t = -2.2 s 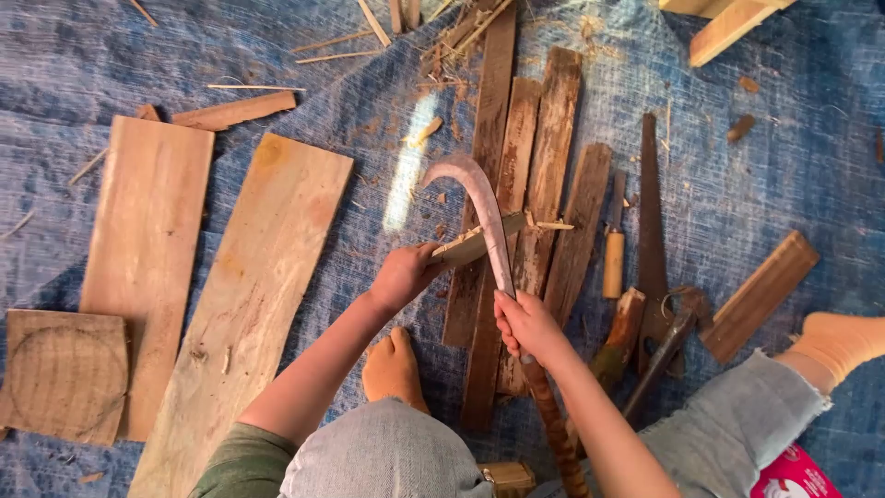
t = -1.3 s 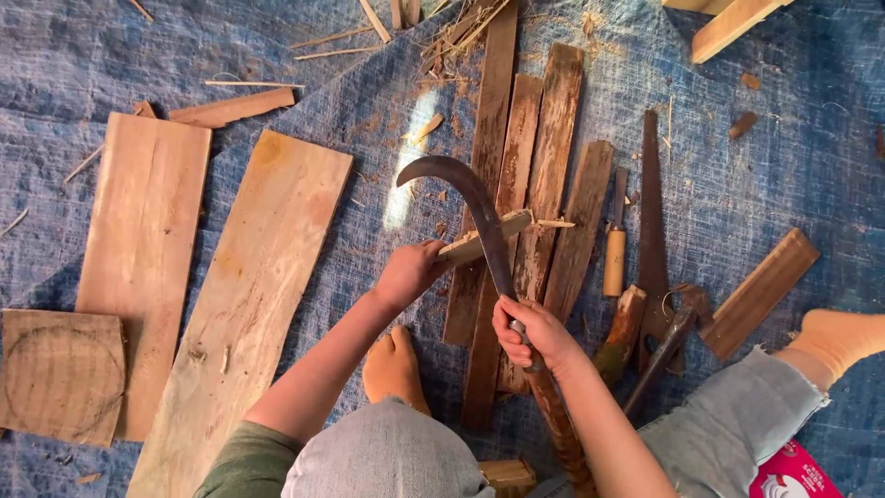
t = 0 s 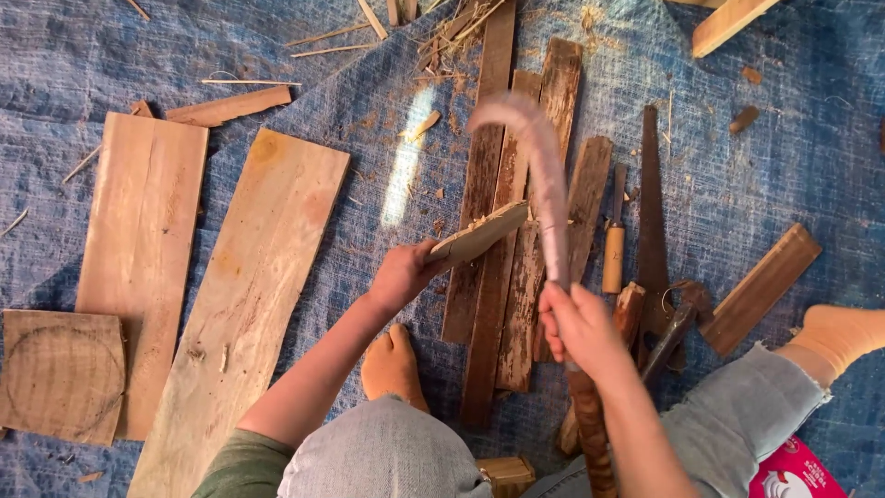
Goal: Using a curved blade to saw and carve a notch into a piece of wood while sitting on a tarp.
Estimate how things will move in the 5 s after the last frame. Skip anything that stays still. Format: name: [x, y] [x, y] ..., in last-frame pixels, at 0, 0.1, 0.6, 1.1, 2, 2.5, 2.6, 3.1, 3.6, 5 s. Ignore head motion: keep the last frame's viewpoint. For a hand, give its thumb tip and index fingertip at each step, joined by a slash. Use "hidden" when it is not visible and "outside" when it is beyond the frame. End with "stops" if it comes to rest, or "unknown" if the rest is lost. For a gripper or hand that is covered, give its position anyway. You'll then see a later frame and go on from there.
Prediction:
curved billhook knife: [557, 266] [567, 262] [512, 273] [512, 269] [537, 265] [557, 263] [546, 260] [551, 261] [536, 263] [539, 258]
right hand: [549, 281]/[542, 312] [559, 282]/[550, 308] [512, 288]/[514, 318] [508, 286]/[510, 315] [534, 281]/[527, 305] [551, 278]/[540, 307] [543, 274]/[536, 303] [543, 279]/[537, 306] [529, 277]/[525, 306] [539, 271]/[532, 306]

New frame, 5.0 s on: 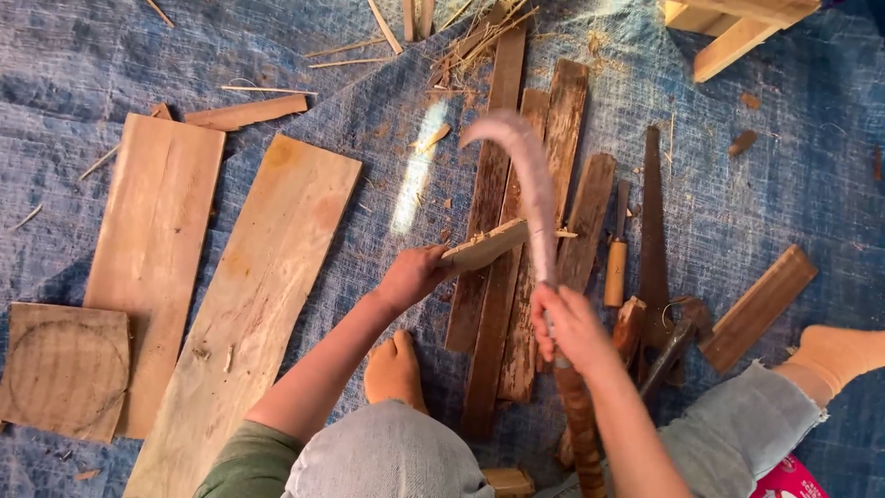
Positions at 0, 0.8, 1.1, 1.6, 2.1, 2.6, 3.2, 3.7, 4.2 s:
curved billhook knife: [545, 270] [539, 275] [511, 284] [532, 279] [543, 281] [527, 292] [538, 303] [547, 302] [538, 289]
small carved wood piece: [487, 246] [487, 247] [483, 248] [485, 249] [479, 244] [479, 259] [477, 268] [481, 251] [487, 255]
left hand: [446, 268]/[447, 262] [449, 271]/[451, 258] [454, 271]/[450, 263] [452, 271]/[451, 260] [447, 271]/[454, 246] [476, 249]/[466, 235] [477, 246]/[472, 213] [451, 272]/[452, 260] [459, 266]/[462, 252]
right hand: [545, 282]/[537, 316] [531, 290]/[529, 320] [505, 298]/[510, 327] [526, 293]/[530, 326] [538, 294]/[539, 321] [521, 308]/[521, 333] [533, 320]/[532, 344] [546, 320]/[541, 350] [538, 305]/[533, 333]

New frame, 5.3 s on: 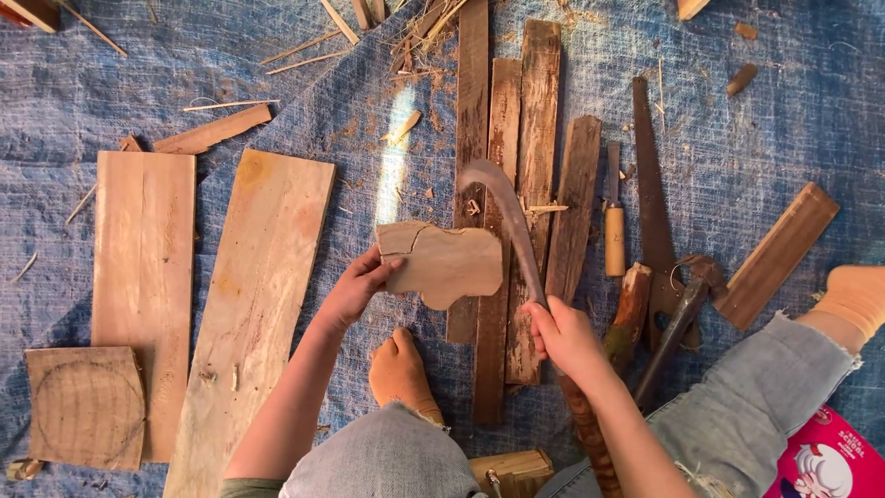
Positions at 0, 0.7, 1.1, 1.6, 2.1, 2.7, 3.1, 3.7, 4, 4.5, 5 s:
curved billhook knife: [534, 284] [531, 296] [516, 300] [517, 302] [506, 305] [501, 300] [503, 297] [524, 294] [509, 299] stops
left hand: [401, 259]/[407, 254] [394, 247]/[401, 249] [429, 271]/[418, 265] [438, 277]/[429, 268] [434, 274]/[427, 262] [435, 268]/[428, 259] [434, 268]/[429, 260] [433, 271]/[429, 262] [433, 269]/[431, 267] [434, 264]/[434, 263] [436, 267]/[430, 259]
right hand: [529, 303]/[530, 330] [524, 325]/[518, 306] [523, 330]/[513, 327] [516, 325]/[522, 344] [507, 325]/[509, 341] [507, 322]/[506, 329] [507, 317]/[513, 325] [521, 315]/[523, 325] [516, 321]/[524, 325] [509, 318]/[519, 322] [507, 315]/[506, 322]

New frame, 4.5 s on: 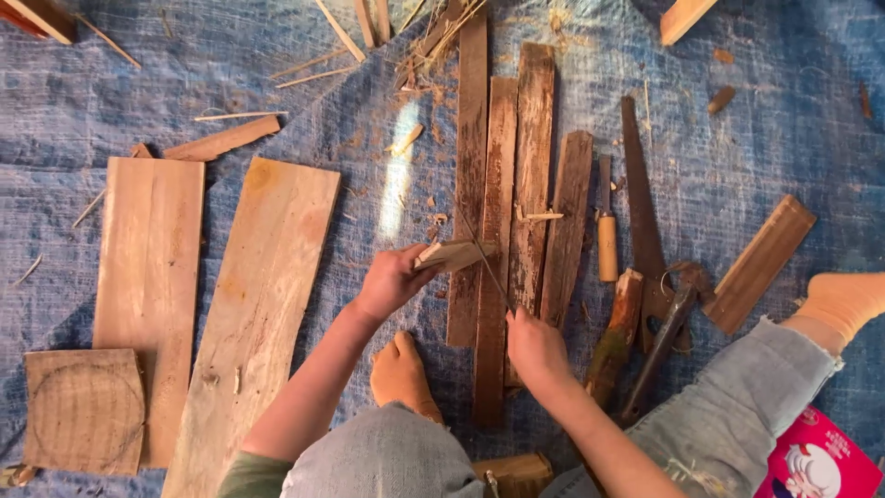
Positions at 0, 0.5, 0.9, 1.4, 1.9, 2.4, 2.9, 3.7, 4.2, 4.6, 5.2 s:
curved billhook knife: [503, 299] [503, 295] [527, 288] [503, 288] [501, 291] [508, 292] [509, 291] [529, 286] [541, 282] [513, 295] [519, 310]
left hand: [435, 264]/[434, 263] [437, 266]/[431, 259] [434, 268]/[427, 254] [435, 268]/[428, 256] [439, 262]/[432, 261] [444, 263]/[439, 262] [445, 265]/[437, 256] [446, 265]/[440, 261] [442, 264]/[435, 258] [435, 262]/[432, 257] [421, 277]/[420, 257]
right hand: [509, 318]/[520, 321] [508, 314]/[506, 321] [522, 306]/[512, 315] [506, 311]/[498, 318] [501, 309]/[494, 316] [509, 312]/[514, 325] [510, 308]/[507, 325] [526, 308]/[523, 316] [535, 304]/[527, 311] [506, 310]/[497, 321] [517, 325]/[505, 336]

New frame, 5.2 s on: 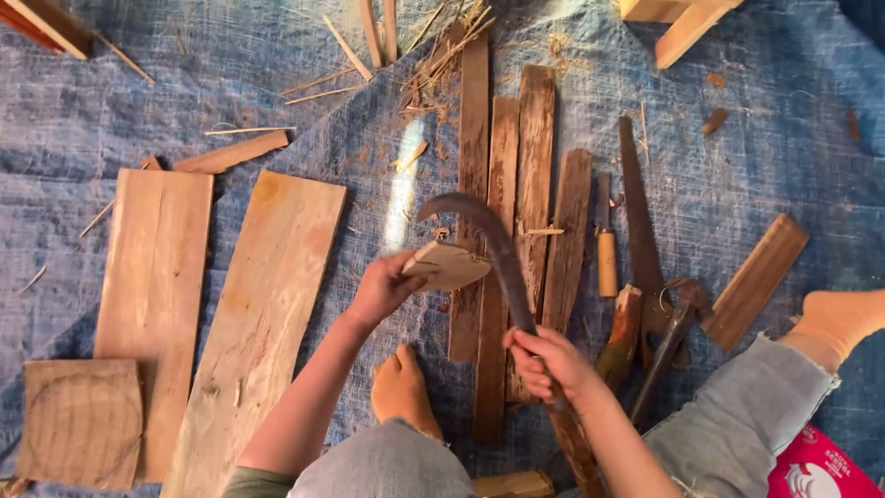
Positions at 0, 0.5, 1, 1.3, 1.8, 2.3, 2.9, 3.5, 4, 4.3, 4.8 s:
curved billhook knife: [523, 317] [560, 310] [555, 309] [555, 309] [547, 316] [528, 298] [523, 292] [542, 284] [536, 294] [524, 296] [535, 300]
small carved wood piece: [447, 266] [454, 277] [445, 292] [445, 296] [449, 232] [458, 224] [468, 222] [475, 221] [474, 224] [474, 224] [477, 232]
thin pale wood sliver: [545, 231] [545, 211] stops
left hand: [426, 282]/[427, 262] [430, 284]/[420, 264] [422, 293]/[417, 274] [420, 286]/[425, 284] [420, 236]/[425, 212] [454, 220]/[446, 199] [464, 220]/[455, 202] [468, 223]/[465, 208] [467, 226]/[461, 215] [466, 225]/[464, 218] [467, 233]/[459, 224]
right hand: [520, 331]/[508, 342] [559, 327]/[587, 302] [471, 284]/[473, 272] [496, 296]/[508, 265] [540, 356]/[528, 334] [522, 331]/[521, 307] [523, 309]/[518, 315] [549, 308]/[532, 315] [545, 309]/[525, 324] [522, 316]/[529, 322] [526, 320]/[530, 334]

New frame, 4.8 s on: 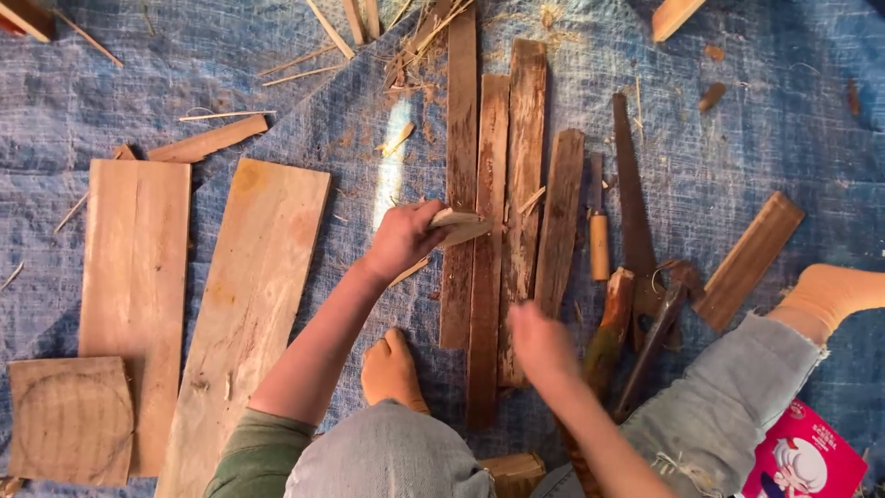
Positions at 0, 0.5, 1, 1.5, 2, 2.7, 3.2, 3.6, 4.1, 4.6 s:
curved billhook knife: [520, 293] [533, 286] [515, 302] [507, 297] [534, 293] [499, 296] [497, 300] [530, 292] [494, 293] [489, 294]
small carved wood piece: [459, 227] [450, 225] [451, 232] [447, 223] [440, 229] [431, 228] [430, 236] [427, 234] [421, 248] [423, 247]
left hand: [449, 228]/[441, 220] [436, 229]/[432, 216] [440, 236]/[432, 227] [433, 228]/[424, 218] [429, 233]/[423, 220] [423, 230]/[408, 221] [426, 230]/[412, 221] [404, 234]/[396, 222] [414, 256]/[408, 245] [400, 262]/[396, 254]
right hand: [512, 313]/[516, 327] [535, 312]/[523, 317] [526, 315]/[509, 332] [511, 317]/[511, 322] [541, 313]/[520, 320] [508, 309]/[493, 323] [502, 317]/[497, 325] [539, 307]/[513, 317] [506, 309]/[489, 320] [501, 310]/[485, 322]

